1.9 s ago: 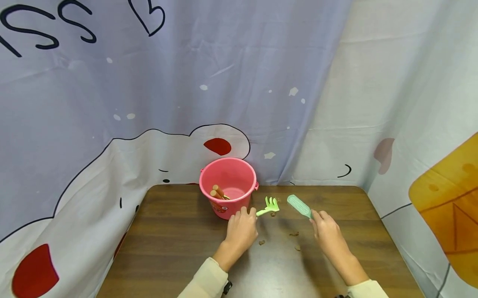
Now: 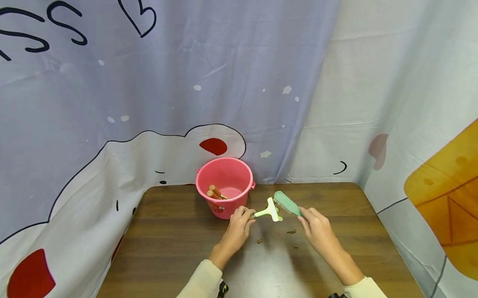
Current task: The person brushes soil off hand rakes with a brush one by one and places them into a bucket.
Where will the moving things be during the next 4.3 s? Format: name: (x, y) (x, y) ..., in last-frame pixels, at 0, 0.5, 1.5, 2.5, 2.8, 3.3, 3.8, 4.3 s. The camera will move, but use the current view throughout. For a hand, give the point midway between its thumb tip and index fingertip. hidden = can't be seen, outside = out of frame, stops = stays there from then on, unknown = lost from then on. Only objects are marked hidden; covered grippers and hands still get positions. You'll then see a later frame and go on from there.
right hand: (298, 211) (289, 215) (294, 217) (291, 218) (293, 218) stops

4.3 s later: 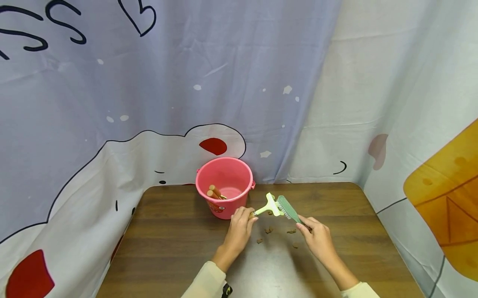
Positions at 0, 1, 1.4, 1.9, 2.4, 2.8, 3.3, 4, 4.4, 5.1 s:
green hand rake with wooden handle: (262, 210) (262, 211) (263, 211) (265, 208) (264, 207) (264, 209) (261, 206) (238, 195) (224, 182) (220, 175)
mint green brush: (293, 214) (289, 210) (290, 210) (289, 217) (296, 207) (291, 207) (296, 213) (310, 214) (313, 215) (316, 218)
left hand: (256, 213) (256, 214) (257, 214) (259, 212) (257, 211) (258, 213) (255, 210) (232, 200) (218, 188) (213, 181)
right hand: (296, 219) (292, 214) (293, 214) (292, 221) (299, 211) (295, 212) (299, 217) (313, 218) (316, 218) (320, 221)

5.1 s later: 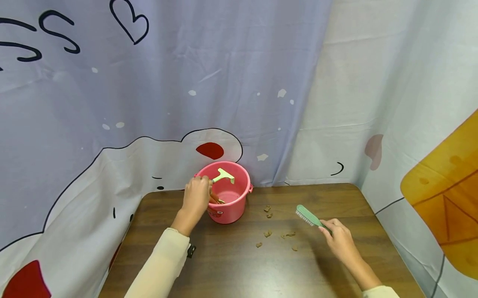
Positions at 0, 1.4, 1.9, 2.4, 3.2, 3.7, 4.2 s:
green hand rake with wooden handle: (217, 179) (226, 193) (226, 197) (227, 198) (222, 198) stops
mint green brush: (314, 220) (313, 221) (313, 223) (313, 223) (320, 226) (320, 233) (319, 241)
left hand: (210, 185) (224, 191) (223, 193) (222, 189) (221, 183) (221, 193) (215, 212)
right hand: (318, 223) (317, 224) (318, 226) (317, 226) (322, 228) (322, 237) (321, 246)

